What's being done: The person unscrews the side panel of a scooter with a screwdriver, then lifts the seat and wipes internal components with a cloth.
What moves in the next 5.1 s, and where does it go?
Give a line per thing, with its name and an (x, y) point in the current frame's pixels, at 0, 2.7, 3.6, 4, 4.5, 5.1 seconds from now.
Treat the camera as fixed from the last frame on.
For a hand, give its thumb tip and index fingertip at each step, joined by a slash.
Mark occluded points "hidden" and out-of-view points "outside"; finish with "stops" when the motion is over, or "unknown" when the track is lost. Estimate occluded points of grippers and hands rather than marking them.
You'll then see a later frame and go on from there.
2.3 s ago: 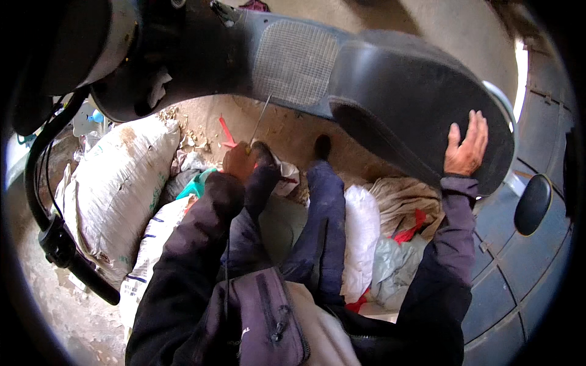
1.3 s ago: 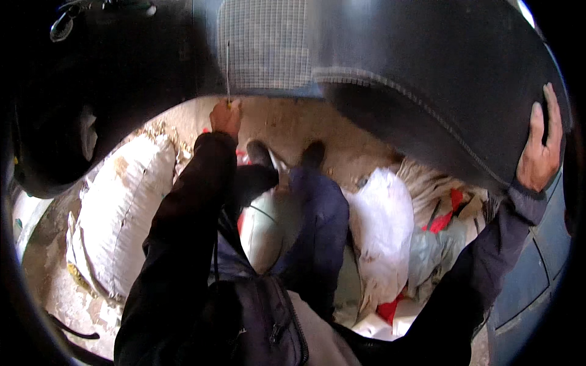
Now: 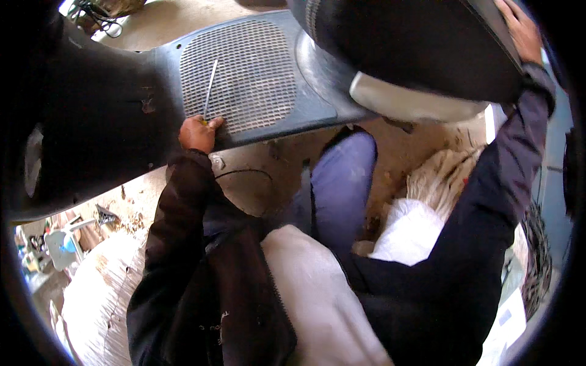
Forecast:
yellow and black screwdriver: (206, 108) (182, 99) (218, 92) (218, 76) (241, 80) (242, 77)
left hand: (220, 120)/(204, 128) (199, 114)/(183, 123) (220, 111)/(203, 110) (227, 104)/(207, 91) (191, 161)/(186, 151) (210, 214)/(209, 214)

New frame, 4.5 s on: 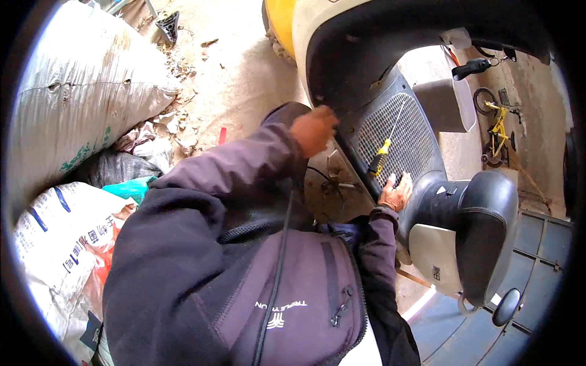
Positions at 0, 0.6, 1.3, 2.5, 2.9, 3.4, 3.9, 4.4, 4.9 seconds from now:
yellow and black screwdriver: (387, 142) (390, 142) (385, 140) (389, 144) (389, 143) (387, 142) (383, 141) (379, 138) (367, 134)
left hand: (329, 133)/(334, 124) (234, 153)/(231, 151) (238, 154)/(235, 154) (238, 162)/(231, 162) (163, 99)/(157, 97) (112, 87)/(102, 84) (158, 92)/(150, 85) (312, 126)/(319, 112) (358, 116)/(368, 104)
right hand: (393, 175)/(406, 172) (388, 160)/(402, 160) (376, 151)/(395, 154) (374, 153)/(395, 151) (376, 154)/(394, 152) (377, 152)/(391, 147) (375, 151)/(388, 146) (372, 148)/(387, 144) (361, 149)/(382, 144)

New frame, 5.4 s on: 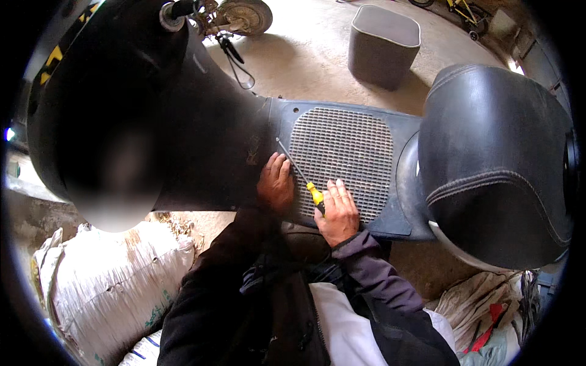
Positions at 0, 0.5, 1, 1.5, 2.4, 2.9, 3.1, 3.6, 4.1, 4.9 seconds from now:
yellow and black screwdriver: (309, 184) (325, 134) (301, 94) (286, 84) (294, 82) (318, 121) (340, 156) (348, 150) (345, 152) (342, 154)
maroon cloth: hidden (285, 94) (285, 94) (280, 105) hidden hidden hidden hidden hidden hidden
left hand: (287, 175)/(287, 161) (287, 176)/(287, 161) (289, 177)/(288, 165) (288, 181)/(287, 168) (287, 182)/(287, 167) (290, 174)/(289, 159) (295, 173)/(291, 160) (327, 231)/(331, 220) (302, 189)/(300, 183) (304, 189)/(300, 184)
right hand: (319, 209)/(326, 189) (333, 157)/(342, 143) (307, 88)/(311, 85) (286, 83)/(286, 77) (293, 76)/(297, 71) (326, 144)/(335, 129) (345, 185)/(351, 167) (351, 175)/(358, 156) (349, 179)/(356, 160) (344, 180)/(352, 163)

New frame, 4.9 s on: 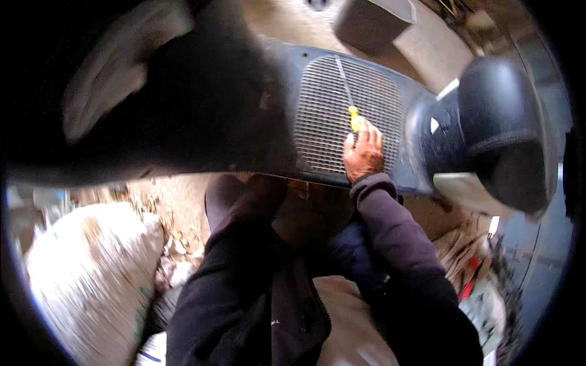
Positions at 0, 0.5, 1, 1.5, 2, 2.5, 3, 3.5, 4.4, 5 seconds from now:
yellow and black screwdriver: (353, 108) (353, 111) (352, 110) (352, 110) (350, 110) (352, 113) (355, 109) (360, 124) hidden hidden
maroon cloth: hidden hidden hidden hidden hidden (353, 153) (322, 116) (332, 64) (322, 98) (332, 100)
left hand: (295, 146)/(290, 141) (299, 158)/(293, 153) (309, 171)/(302, 166) (303, 178)/(295, 174) (308, 196)/(299, 194) (312, 58)/(297, 66) (318, 142)/(310, 124) (354, 73)/(348, 64) (338, 144)/(333, 135) (325, 138)/(325, 123)
right hand: (353, 135)/(363, 118) (349, 139)/(360, 121) (348, 139)/(357, 121) (347, 138)/(356, 120) (346, 135)/(355, 119) (347, 136)/(358, 121) (351, 131)/(363, 115) (347, 129)/(358, 111) (359, 128)/(374, 113) (353, 134)/(356, 123)

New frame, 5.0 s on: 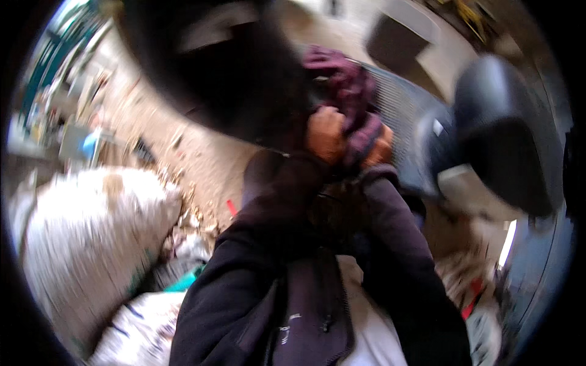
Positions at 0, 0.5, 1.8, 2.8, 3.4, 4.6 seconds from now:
maroon cloth: (348, 96) (335, 93) (359, 139) (390, 128) (415, 173) (438, 211)
left hand: (341, 130)/(342, 116) (316, 118)/(319, 108) (348, 151)/(358, 137) (326, 171)/(333, 172) (335, 184)/(337, 187) (382, 163)/(386, 151)
right hand: (366, 130)/(369, 121) (354, 134)/(363, 120) (345, 156)/(355, 131) (392, 148)/(394, 133) (416, 186)/(418, 178) (434, 220)/(441, 214)

